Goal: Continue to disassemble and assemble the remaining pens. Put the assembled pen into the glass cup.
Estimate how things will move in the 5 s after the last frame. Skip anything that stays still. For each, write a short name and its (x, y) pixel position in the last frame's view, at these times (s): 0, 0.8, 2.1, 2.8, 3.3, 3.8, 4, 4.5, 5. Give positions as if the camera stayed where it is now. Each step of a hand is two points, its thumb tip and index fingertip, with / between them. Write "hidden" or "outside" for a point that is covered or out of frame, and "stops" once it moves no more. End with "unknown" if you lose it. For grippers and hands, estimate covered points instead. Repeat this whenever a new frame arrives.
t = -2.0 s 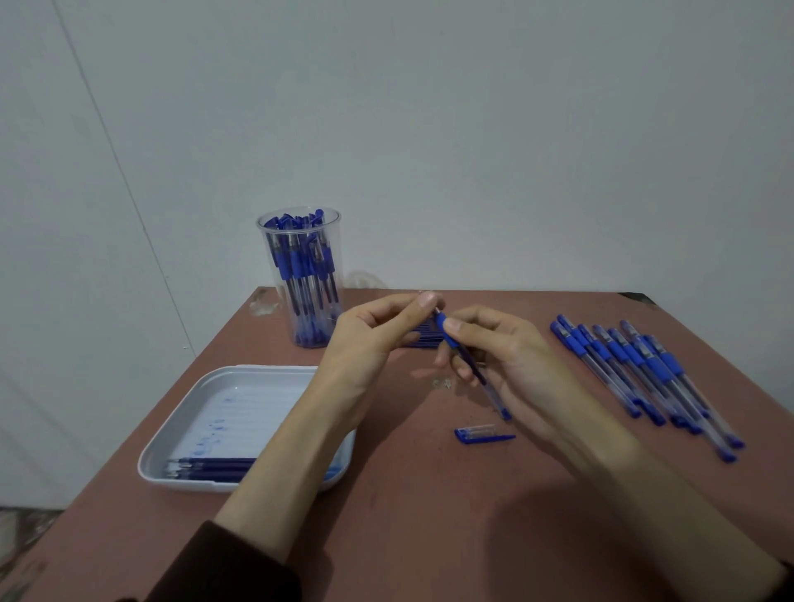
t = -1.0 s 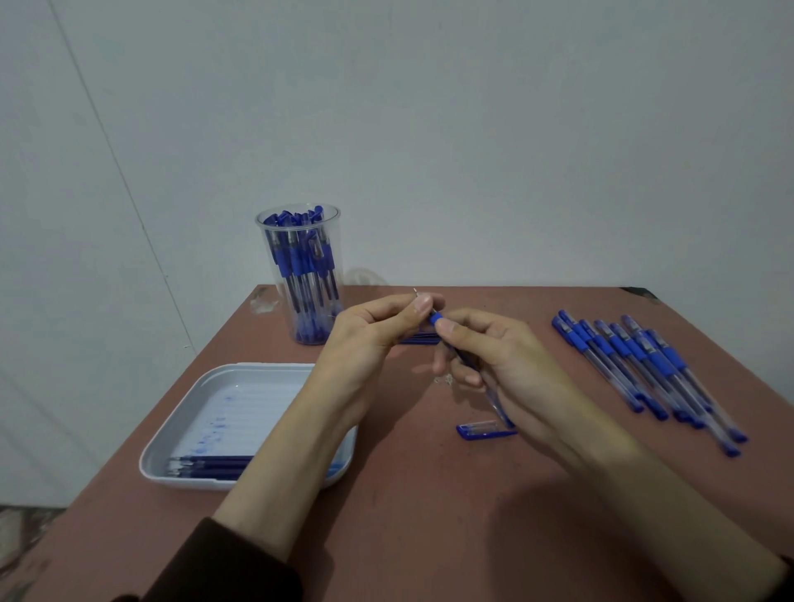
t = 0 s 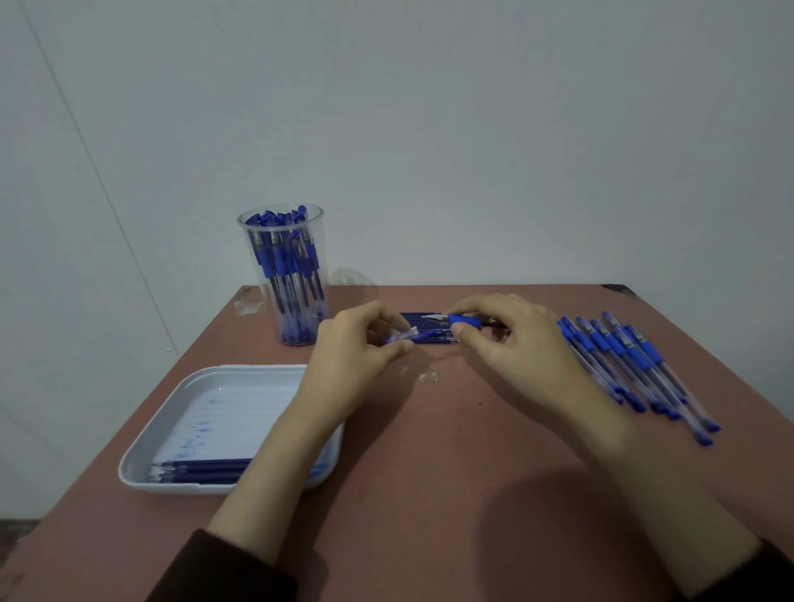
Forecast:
blue gel pen with clear barrel: (491, 325) (476, 341) (310, 263) hidden hidden hidden hidden hidden hidden
clear pen cap with blue clip: (407, 335) (404, 344) (299, 215) hidden hidden hidden hidden hidden hidden
blue gel pen with clear barrel: (671, 376) (671, 376) (671, 376) (671, 376) (671, 376) (689, 373) (696, 354) (486, 337) (489, 343)
clear pen cap with blue clip: hidden hidden hidden hidden hidden hidden (649, 312) (431, 322) (417, 327)
left hand: (415, 345)/(410, 330) (428, 351)/(422, 334) (300, 254)/(229, 185) (336, 268)/(316, 212) (510, 345)/(513, 318) (498, 349)/(505, 318) (497, 341)/(504, 314) (426, 319)/(430, 293) (418, 322)/(429, 310)
right hand: (457, 323)/(445, 317) (439, 341)/(426, 339) (311, 202)/(294, 196) (377, 233)/(362, 228) (638, 324)/(625, 316) (650, 354)/(666, 352) (647, 315)/(656, 330) (430, 331)/(424, 324) (425, 327)/(419, 313)

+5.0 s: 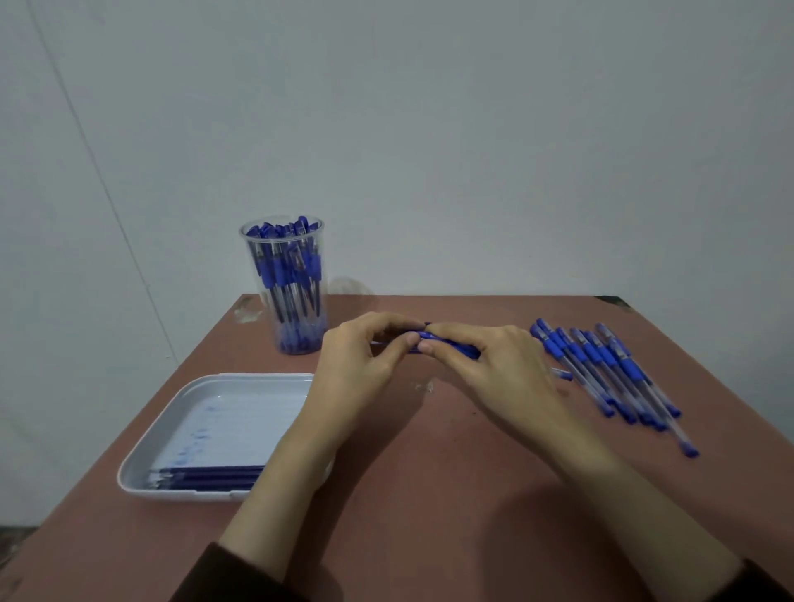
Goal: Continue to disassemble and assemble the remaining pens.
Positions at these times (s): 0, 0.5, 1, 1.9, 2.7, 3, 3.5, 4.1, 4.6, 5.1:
blue gel pen with clear barrel: (481, 355) (524, 344) (464, 369) (458, 360) (498, 343) (488, 345) (482, 355) (503, 353) (493, 354) (490, 357)
clear pen cap with blue clip: (412, 338) (450, 413) (446, 419) stops
silver pen tip cone: hidden (473, 308) (428, 307) (414, 308) (420, 398) stops
blue ink refill: hidden hidden hidden hidden (453, 305) (443, 309) (415, 318) (366, 254) (406, 314) (407, 321)
left hand: (414, 333)/(425, 321) (451, 407)/(449, 406) (433, 315)/(453, 314) (421, 315)/(410, 282) (433, 398)/(443, 383) (437, 383)/(445, 360) (386, 294)/(397, 293) (368, 247)/(373, 225) (412, 314)/(420, 311) (410, 311)/(418, 313)
right hand: (420, 338)/(415, 324) (485, 327)/(480, 321) (445, 323)/(426, 353) (423, 327)/(413, 336) (453, 317)/(456, 326) (446, 323)/(450, 332) (428, 342)/(427, 339) (448, 341)/(449, 337) (450, 343)/(448, 339) (449, 346)/(452, 348)

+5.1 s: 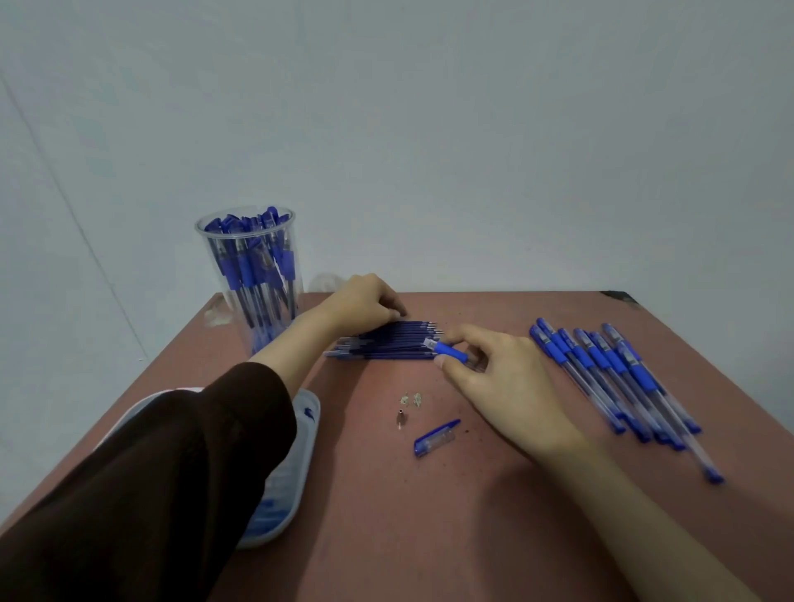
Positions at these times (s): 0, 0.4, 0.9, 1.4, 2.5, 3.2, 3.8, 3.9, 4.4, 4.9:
blue gel pen with clear barrel: (485, 369) (449, 374) (425, 400) (424, 399) (490, 354) (485, 362) (475, 346) (476, 346) (475, 347) (465, 357)
silver pen tip cone: (401, 418) (401, 418) (401, 418) (401, 418) (401, 418) (401, 418) (401, 418) (398, 411) (387, 375) (373, 334)
blue ink refill: hidden hidden hidden (203, 466) (360, 351) (358, 357) (436, 254) (470, 330) (469, 334) (454, 353)
left hand: (397, 311)/(406, 313) (359, 335)/(367, 332) (204, 528)/(231, 490) (223, 474)/(231, 455) (348, 350)/(391, 332) (353, 351)/(396, 332) (397, 346)/(415, 323) (399, 378)/(423, 359) (406, 394)/(418, 384) (380, 336)/(376, 304)
right hand: (438, 354)/(441, 358) (401, 370)/(397, 371) (379, 394)/(376, 394) (379, 393)/(375, 396) (443, 351)/(425, 341) (438, 356)/(420, 348) (454, 310)/(435, 301) (461, 307)/(440, 297) (451, 314)/(435, 304) (419, 350)/(407, 334)

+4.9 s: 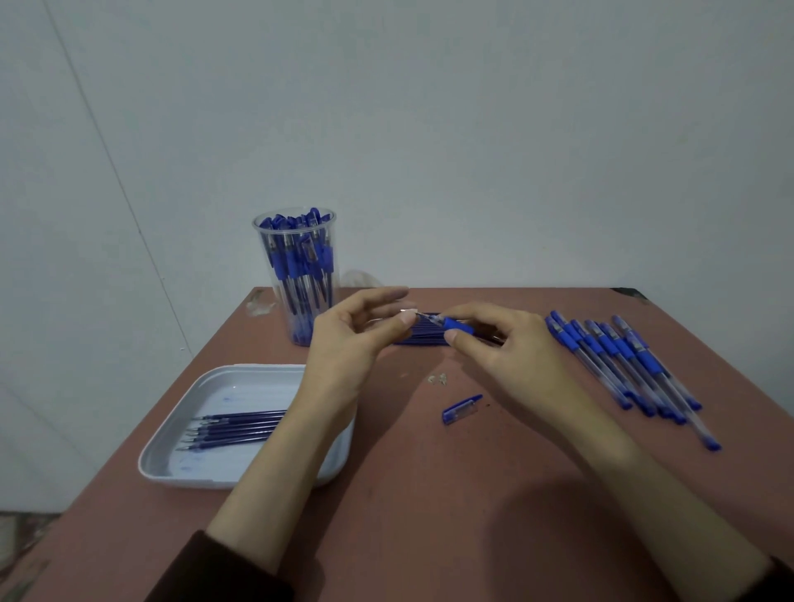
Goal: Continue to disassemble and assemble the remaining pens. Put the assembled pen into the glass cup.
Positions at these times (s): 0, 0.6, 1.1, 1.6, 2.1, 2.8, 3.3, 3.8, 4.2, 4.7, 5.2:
blue gel pen with clear barrel: (488, 336) (481, 342) (466, 355) (463, 356) (459, 353) (458, 366) (505, 336) (498, 338) (477, 345) (440, 352) (269, 139)
clear pen cap with blue clip: (462, 410) (462, 410) (462, 410) (462, 410) (462, 410) (462, 410) (462, 405) (417, 343) (415, 348) (407, 307) (235, 90)
silver pen tip cone: (409, 314) (417, 318) (422, 298) (424, 302) (417, 296) (417, 300) (448, 310) (433, 340) hidden hidden hidden
blue ink refill: (478, 333) (472, 340) (461, 347) (459, 351) (456, 348) (455, 360) hidden hidden hidden hidden hidden
left hand: (414, 317)/(411, 290) (423, 326)/(421, 299) (421, 307)/(431, 301) (424, 292)/(439, 294) (419, 298)/(430, 300) (419, 304)/(439, 306) (479, 409)/(467, 397) (425, 350)/(419, 334) (435, 356)/(427, 337) (412, 324)/(404, 294) (246, 111)/(223, 51)
right hand: (447, 330)/(437, 317) (441, 334)/(432, 320) (437, 316)/(425, 323) (433, 318)/(421, 321) (435, 315)/(424, 320) (439, 324)/(414, 333) (466, 323)/(461, 321) (459, 341)/(445, 335) (453, 346)/(449, 302) (423, 339)/(423, 321) (413, 346)/(410, 334)

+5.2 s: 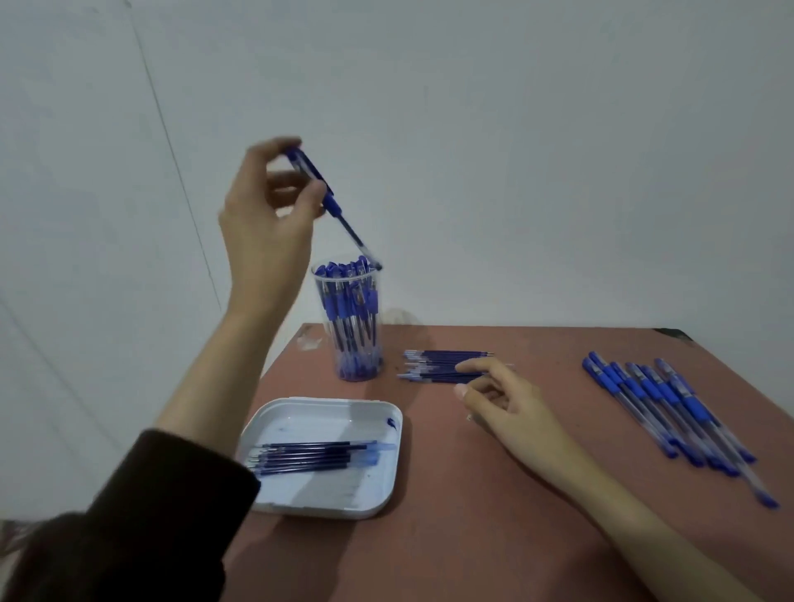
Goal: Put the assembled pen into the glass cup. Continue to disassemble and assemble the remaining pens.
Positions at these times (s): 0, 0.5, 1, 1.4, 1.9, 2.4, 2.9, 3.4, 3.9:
blue gel pen with clear barrel: (334, 209) (359, 302) (358, 315) hidden hidden hidden hidden hidden hidden
clear pen cap with blue clip: (305, 168) (357, 257) hidden hidden hidden hidden hidden hidden hidden
blue gel pen with clear barrel: hidden hidden hidden hidden (634, 397) (643, 395) (591, 369) (537, 398) (540, 393)
clear pen cap with blue clip: hidden hidden hidden hidden (598, 361) (609, 361) (557, 331) (483, 377) (472, 374)
left hand: (316, 189)/(303, 146) (356, 256)/(361, 239) (372, 241)/(341, 275) (457, 354)/(459, 351) (485, 386)/(490, 386) (484, 382)/(490, 378) (466, 369)/(476, 357) (475, 374)/(484, 354) (476, 372)/(485, 362)
right hand: (453, 386)/(450, 374) (448, 407)/(441, 397) (447, 408)/(441, 400) (466, 400)/(456, 395) (620, 388)/(609, 376) (610, 366)/(616, 358) (590, 361)/(568, 336) (486, 379)/(477, 375) (483, 374)/(475, 373)

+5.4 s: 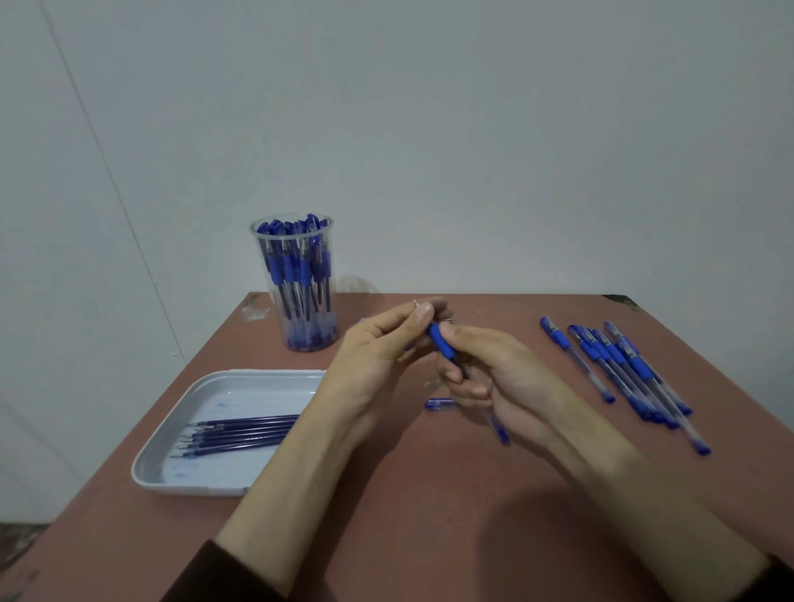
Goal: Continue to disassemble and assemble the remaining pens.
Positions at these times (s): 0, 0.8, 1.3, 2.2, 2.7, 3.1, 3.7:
blue gel pen with clear barrel: (464, 371) (471, 358) (488, 350) (478, 362) (475, 366) (497, 359) (528, 339)
silver pen tip cone: (423, 309) (429, 301) (418, 345) (421, 392) stops
blue ink refill: hidden hidden (444, 310) (432, 316) (415, 320) (338, 278) (413, 335)
left hand: (430, 312)/(450, 306) (424, 314)/(415, 281) (425, 346)/(426, 339) (437, 319)/(442, 308) (415, 321)/(407, 291) (337, 276)/(328, 255) (425, 348)/(437, 339)
right hand: (436, 327)/(426, 354) (440, 319)/(429, 320) (449, 322)/(445, 325) (438, 325)/(431, 327) (433, 338)/(428, 338) (451, 337)/(448, 340) (482, 308)/(479, 312)

